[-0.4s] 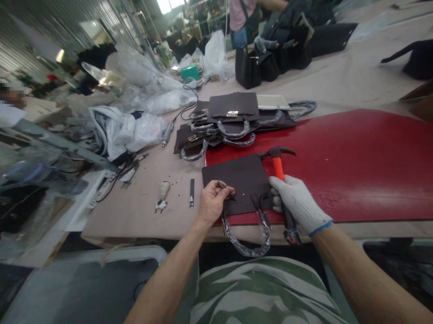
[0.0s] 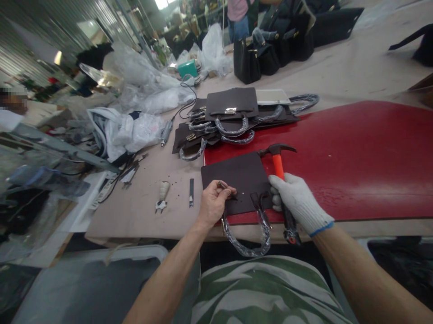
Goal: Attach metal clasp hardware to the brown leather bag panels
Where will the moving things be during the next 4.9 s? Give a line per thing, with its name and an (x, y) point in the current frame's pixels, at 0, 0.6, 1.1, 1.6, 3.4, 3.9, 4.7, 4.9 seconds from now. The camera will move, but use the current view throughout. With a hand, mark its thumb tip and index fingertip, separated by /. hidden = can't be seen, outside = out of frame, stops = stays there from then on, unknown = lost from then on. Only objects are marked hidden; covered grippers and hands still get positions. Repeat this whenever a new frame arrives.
claw hammer with orange and black handle: (281, 180) (283, 180) (293, 190) hidden hidden hidden (315, 181) (315, 182)
brown leather bag panel with wrapped handle: (236, 184) (236, 184) (236, 184) (236, 184) (222, 190) hidden hidden hidden
thin metal punch rod: (226, 188) (233, 190) (237, 193) (238, 189) (194, 186) stops
left hand: (231, 189)/(226, 188) (234, 193)/(237, 195) (237, 195)/(240, 196) (237, 196)/(241, 196) (210, 194)/(201, 190) unknown
right hand: (268, 177)/(276, 183) (273, 179)/(280, 184) (286, 199)/(295, 205) unknown

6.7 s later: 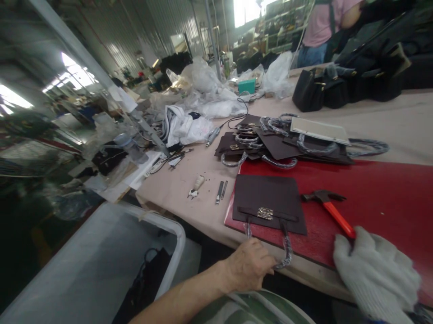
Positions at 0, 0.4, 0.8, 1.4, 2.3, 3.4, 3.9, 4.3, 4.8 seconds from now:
pronged punch tool wrapped in white tape: (197, 185) (197, 185) (197, 185) (197, 185) hidden (225, 200) (224, 199) (226, 204) (228, 205)
left hand: (273, 271)/(270, 267) (271, 273)/(268, 268) (269, 268)/(267, 265) (219, 193)/(215, 193) unknown
right hand: (341, 233)/(358, 230) (280, 215)/(285, 203) (269, 221)/(274, 203) (270, 214)/(275, 202) (270, 215)/(275, 202) (269, 214)/(274, 203) (269, 215)/(273, 202) (269, 215)/(274, 203) (272, 220)/(275, 213)

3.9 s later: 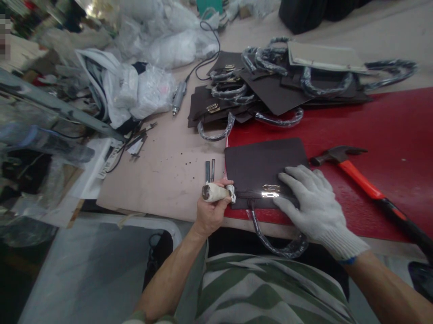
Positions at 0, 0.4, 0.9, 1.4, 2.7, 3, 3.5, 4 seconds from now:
brown leather bag panel with wrapped handle and metal clasp: (267, 174) (267, 174) (268, 177) hidden (286, 196) (287, 195) (276, 205) (281, 207)
pronged punch tool wrapped in white tape: (217, 192) (222, 198) (225, 200) (225, 213) (214, 201) (214, 209) (215, 202) (217, 208)
left hand: (230, 196)/(225, 189) (233, 201)/(228, 192) (237, 205)/(233, 197) (240, 220)/(238, 210) (227, 209)/(228, 200) (230, 218)/(229, 207) (228, 209)/(225, 201) (231, 216)/(232, 208)
right hand: (278, 194)/(279, 176) (278, 194)/(280, 176) (283, 201)/(284, 189) unknown

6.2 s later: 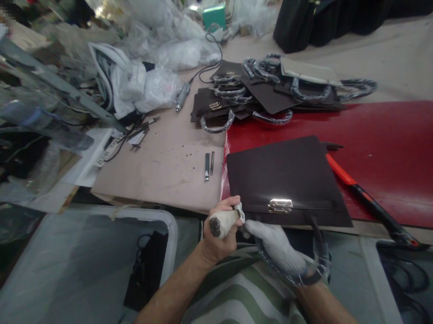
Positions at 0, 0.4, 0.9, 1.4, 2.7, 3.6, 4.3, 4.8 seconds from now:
claw hammer with orange and black handle: (352, 184) (352, 184) (352, 184) (352, 184) (352, 184) (387, 209) (374, 206) (365, 204)
brown leather bag panel with wrapped handle and metal clasp: (282, 182) (279, 181) (276, 179) (283, 173) stops
pronged punch tool wrapped in white tape: (226, 221) (235, 246) (229, 231) (234, 207) (239, 192) (244, 189) (248, 189) (251, 188)
left hand: (240, 222)/(233, 210) (248, 234)/(240, 228) (242, 228)/(235, 217) (247, 207)/(243, 196) (249, 196)/(248, 185) (249, 196)/(252, 186) (250, 196)/(255, 190) (251, 195)/(256, 190)

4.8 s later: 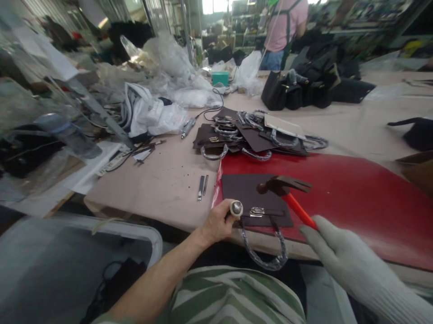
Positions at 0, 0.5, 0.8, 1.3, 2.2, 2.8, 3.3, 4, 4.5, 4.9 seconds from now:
claw hammer with orange and black handle: (313, 226) (315, 216) (320, 220) stops
brown leather bag panel with wrapped handle and metal clasp: (254, 199) (254, 199) (261, 200) (248, 212) (244, 212) (241, 212) (237, 210) (237, 215) (232, 213) (229, 195)
pronged punch tool wrapped in white tape: (236, 209) (231, 212) (222, 205) (250, 205) (247, 200) (239, 203) (240, 203) (243, 205) (244, 209) (245, 198)
left hand: (235, 215)/(240, 211) (235, 217)/(237, 208) (229, 210)/(229, 206) (261, 215)/(257, 210) (258, 209)/(256, 207) (248, 212)/(247, 209) (252, 213)/(250, 211) (257, 217)/(253, 212) (256, 220)/(255, 213) (250, 207)/(253, 202)
right hand: (298, 230)/(308, 239) (298, 218)/(304, 223) (279, 234)/(289, 226) (269, 246)/(267, 252) (262, 239)/(255, 233) (261, 238)/(250, 228) (256, 235)/(247, 224) (258, 235)/(253, 242) (252, 230)/(251, 237) (246, 219)/(246, 224)

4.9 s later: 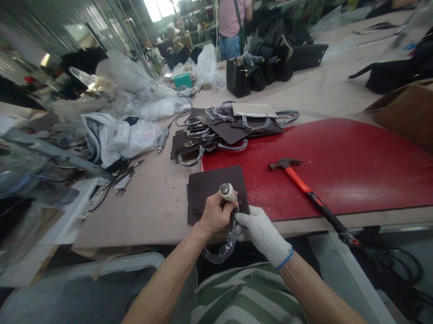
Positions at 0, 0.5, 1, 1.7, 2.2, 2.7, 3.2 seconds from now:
claw hammer with orange and black handle: (306, 189) (306, 189) (306, 189) (329, 179) (312, 189) (296, 198) (304, 212)
pronged punch tool wrapped in white tape: (229, 193) (230, 206) (230, 206) (235, 200) (236, 202) (239, 204) (241, 201)
left hand: (236, 201)/(237, 195) (236, 210)/(238, 205) (237, 209)/(238, 202) (237, 209)/(239, 205) (237, 210)/(239, 207) (238, 210)/(241, 204) (239, 209)/(242, 204)
right hand: (234, 214)/(236, 219) (249, 220)/(251, 230) (315, 194)/(326, 189) (305, 180)/(302, 187) unknown

